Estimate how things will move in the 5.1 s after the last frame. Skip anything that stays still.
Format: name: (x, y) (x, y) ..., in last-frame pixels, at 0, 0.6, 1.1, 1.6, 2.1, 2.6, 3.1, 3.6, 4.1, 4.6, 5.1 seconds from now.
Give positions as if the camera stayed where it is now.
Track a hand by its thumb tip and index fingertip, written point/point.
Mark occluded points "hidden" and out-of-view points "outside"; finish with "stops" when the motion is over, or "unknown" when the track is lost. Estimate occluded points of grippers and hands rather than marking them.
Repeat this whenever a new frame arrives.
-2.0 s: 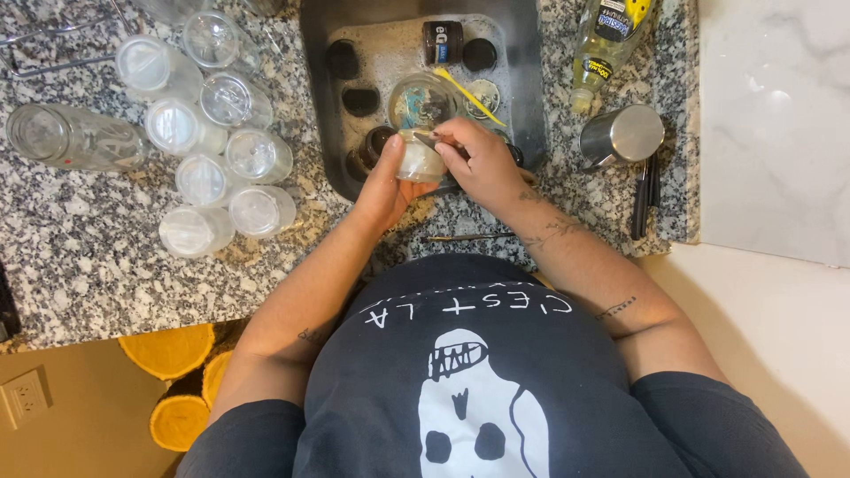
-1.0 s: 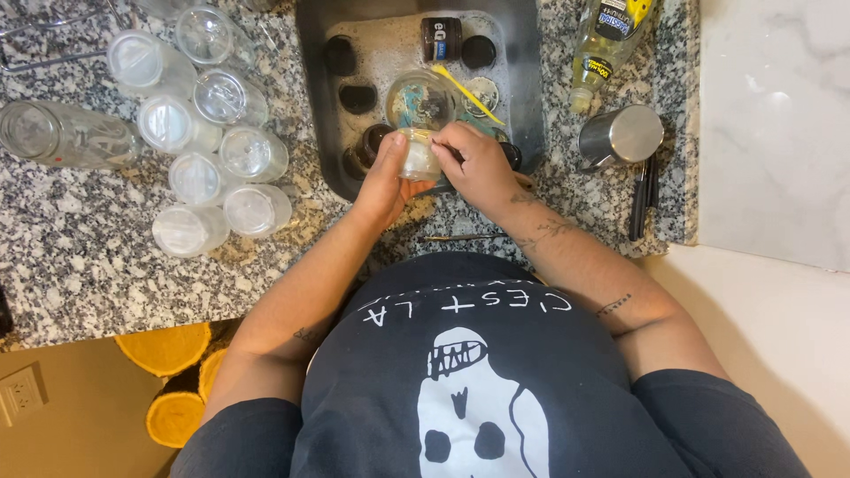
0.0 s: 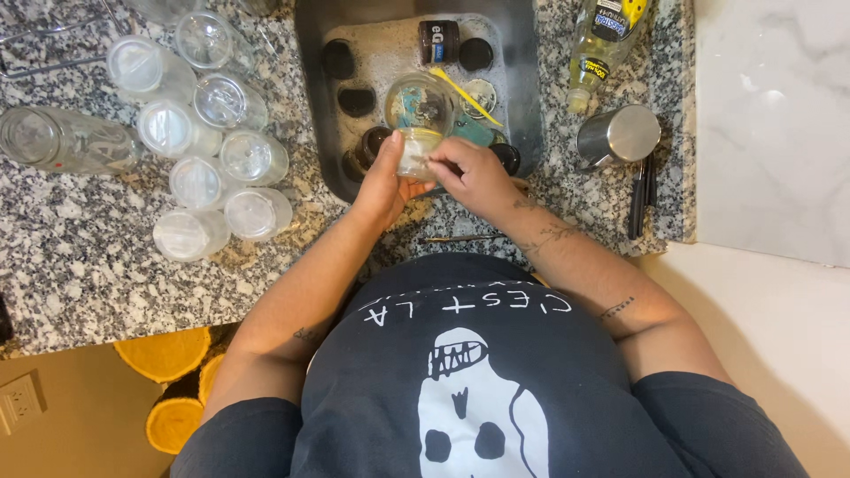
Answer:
small glass jar with yellow rim: (418, 155) (417, 155) (418, 157) (413, 153) (406, 149) (405, 144) (417, 112) (435, 63) (440, 50) (427, 67) (406, 116)
small wooden-handled knife: (450, 166) (447, 141) (448, 150) (446, 146) (445, 146) (455, 141) (457, 160) (459, 178) (459, 178) (459, 178) hidden
left hand: (395, 133)/(412, 134) (395, 133)/(427, 142) (398, 134)/(424, 144) (392, 128)/(425, 145) (382, 125)/(424, 140) (398, 141)/(389, 130) (418, 111)/(410, 91) (435, 62)/(420, 38) (452, 52)/(425, 26) (419, 52)/(414, 53) (390, 101)/(383, 101)
right hand: (429, 168)/(428, 163) (431, 138)/(430, 132) (428, 149)/(431, 146) (430, 139)/(431, 138) (425, 144)/(428, 140) (454, 149)/(452, 143) (443, 55)/(447, 49) outside outside outside (438, 164)/(451, 166)

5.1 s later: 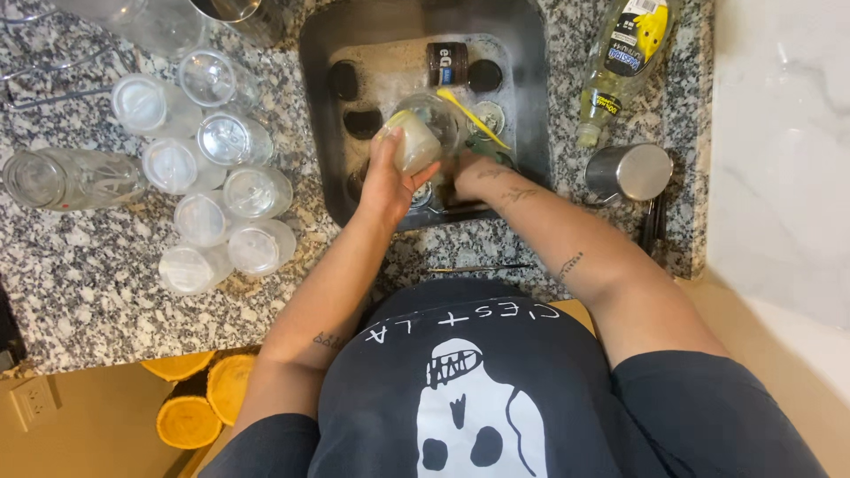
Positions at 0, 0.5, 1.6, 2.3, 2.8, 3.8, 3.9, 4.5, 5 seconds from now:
small glass jar with yellow rim: (413, 141) (408, 160) (428, 159) (427, 154) (427, 164) (418, 154) (421, 151) (424, 146) (416, 138)
steel wool scourer: (454, 190) (469, 144) (459, 150) (436, 181) (454, 155) (506, 134) (503, 135) (430, 184) (437, 169)
left hand: (396, 128)/(390, 124) (374, 139)/(398, 131) (402, 132)/(427, 130) (408, 131)/(425, 127) (406, 132)/(430, 128) (368, 123)/(433, 126) (373, 123)/(433, 123) (407, 128)/(433, 129) (385, 113)/(418, 115)
right hand: (445, 186)/(458, 187) (470, 160)/(474, 135) (441, 137)/(447, 146) (411, 179)/(425, 174) (436, 148)/(436, 141) (498, 126)/(508, 110) (494, 129)/(501, 113) (399, 164)/(419, 176) (405, 151)/(422, 159)

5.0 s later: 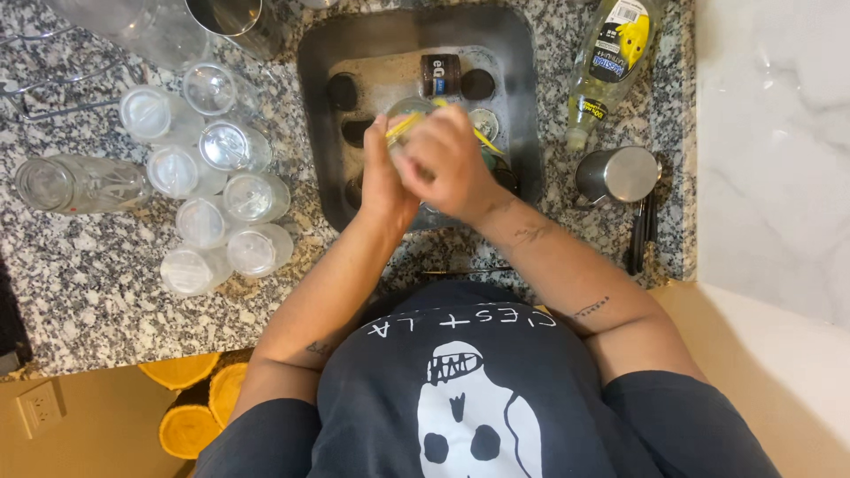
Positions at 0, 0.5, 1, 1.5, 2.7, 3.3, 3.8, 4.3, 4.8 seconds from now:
small glass jar with yellow rim: (409, 143) (407, 144) (404, 145) (406, 153) (412, 161) (412, 165) (411, 161) (429, 187) (410, 175)
steel wool scourer: (422, 169) (418, 175) (433, 158) (449, 139) (455, 142) (446, 138) (429, 169) (470, 181) (447, 198)
left hand: (378, 119)/(410, 121) (381, 123)/(412, 121) (376, 119)/(411, 123) (373, 122)/(409, 124) (379, 122)/(412, 127) (384, 123)/(414, 131) (387, 114)/(422, 118) (406, 147)/(440, 148) (380, 137)/(416, 134)
right hand: (395, 154)/(411, 161) (394, 164)/(408, 176) (378, 172)/(399, 191) (428, 125)/(436, 138) (432, 122)/(445, 137) (414, 119)/(431, 138) (407, 156)/(424, 156) (445, 166)/(458, 174) (419, 191)/(433, 193)

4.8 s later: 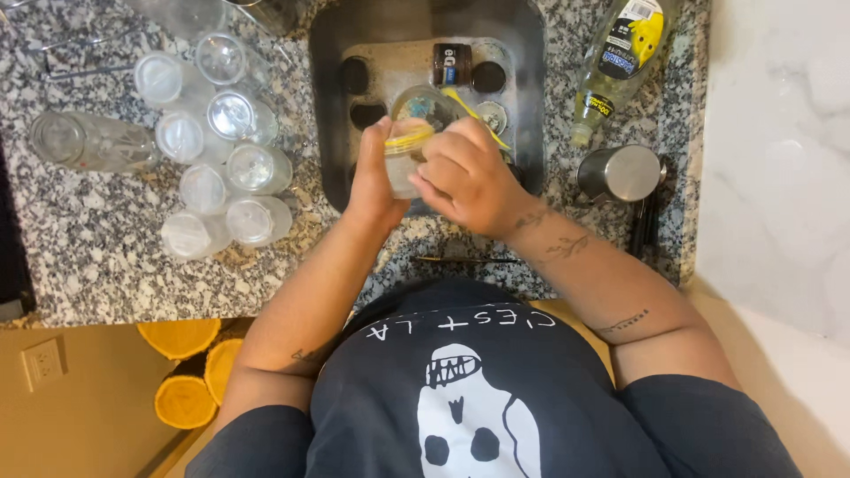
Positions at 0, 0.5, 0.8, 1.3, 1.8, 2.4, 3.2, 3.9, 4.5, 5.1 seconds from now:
small glass jar with yellow rim: (409, 162) (406, 165) (402, 163) (402, 173) (408, 144) (389, 157) (380, 171) (370, 171) (383, 176) (377, 174)
steel wool scourer: (440, 183) (473, 156) (478, 165) (446, 157) (451, 142) (419, 167) (396, 167) (391, 189) (405, 153) (397, 177)
left hand: (382, 121)/(418, 122) (354, 129)/(410, 120) (357, 127)/(400, 115) (358, 147)/(410, 127) (383, 129)/(398, 116) (362, 129)/(367, 130) (351, 142)/(362, 149) (341, 141)/(355, 153) (352, 142)/(364, 151) (349, 145)/(363, 156)
right hand: (412, 173)/(427, 177) (465, 159)/(468, 140) (473, 153)/(472, 139) (433, 155)/(443, 134) (436, 141)/(447, 125) (404, 157)/(406, 164) (368, 163)/(375, 165) (367, 183)/(371, 185) (389, 143)/(387, 148) (374, 174)/(380, 176)

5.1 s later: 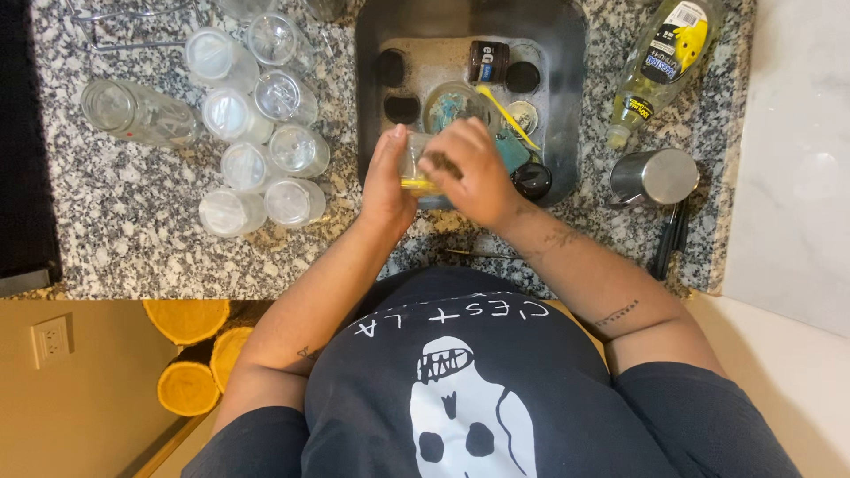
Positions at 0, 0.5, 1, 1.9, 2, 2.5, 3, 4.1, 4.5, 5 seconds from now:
small glass jar with yellow rim: (418, 162) (434, 138) (434, 144) (433, 147) (422, 145) (423, 142) (419, 148) (429, 144) (435, 153) (431, 138)
steel wool scourer: (444, 163) (475, 115) (474, 125) (461, 129) hidden hidden hidden hidden (457, 169) (520, 106)
left hand: (395, 131)/(406, 143) (400, 117)/(408, 93) (404, 118)/(417, 108) (396, 115)/(419, 112) (389, 117)/(411, 111) (397, 115)/(416, 117) (390, 123)/(415, 122) (401, 117)/(425, 115) (398, 121)/(425, 119) (378, 99)/(427, 97)
right hand: (422, 159)/(427, 162) (477, 112)/(469, 105) (473, 118)/(466, 112) (434, 113)/(455, 127) (408, 143)/(435, 155) (404, 155)/(429, 164) (405, 161)/(430, 175) (414, 156)/(439, 171) (433, 162)/(453, 176) (534, 81)/(529, 83)

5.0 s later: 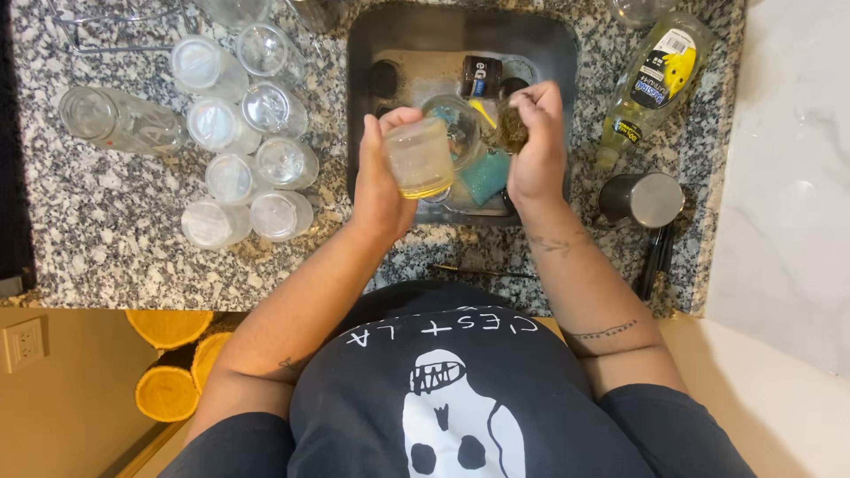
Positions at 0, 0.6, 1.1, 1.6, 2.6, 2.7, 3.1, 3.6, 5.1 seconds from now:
steel wool scourer: (510, 129) (425, 176) hidden hidden hidden (451, 154) (461, 141) (463, 151) (452, 138)
left hand: (367, 118)/(416, 117) (410, 128)/(419, 114) (402, 125)/(403, 111) (403, 135)/(404, 123) (404, 141)/(408, 129) (401, 138)/(412, 129) (397, 141)/(414, 132) (385, 133)/(416, 124) (419, 128)/(429, 133)
right hand: (524, 105)/(519, 107) (402, 167)/(425, 175) (427, 128)/(442, 153) (410, 154)/(436, 177) (405, 170)/(431, 187) (432, 141)/(453, 161) (448, 119)/(454, 145) (445, 135)/(460, 155) (429, 117)/(452, 145)

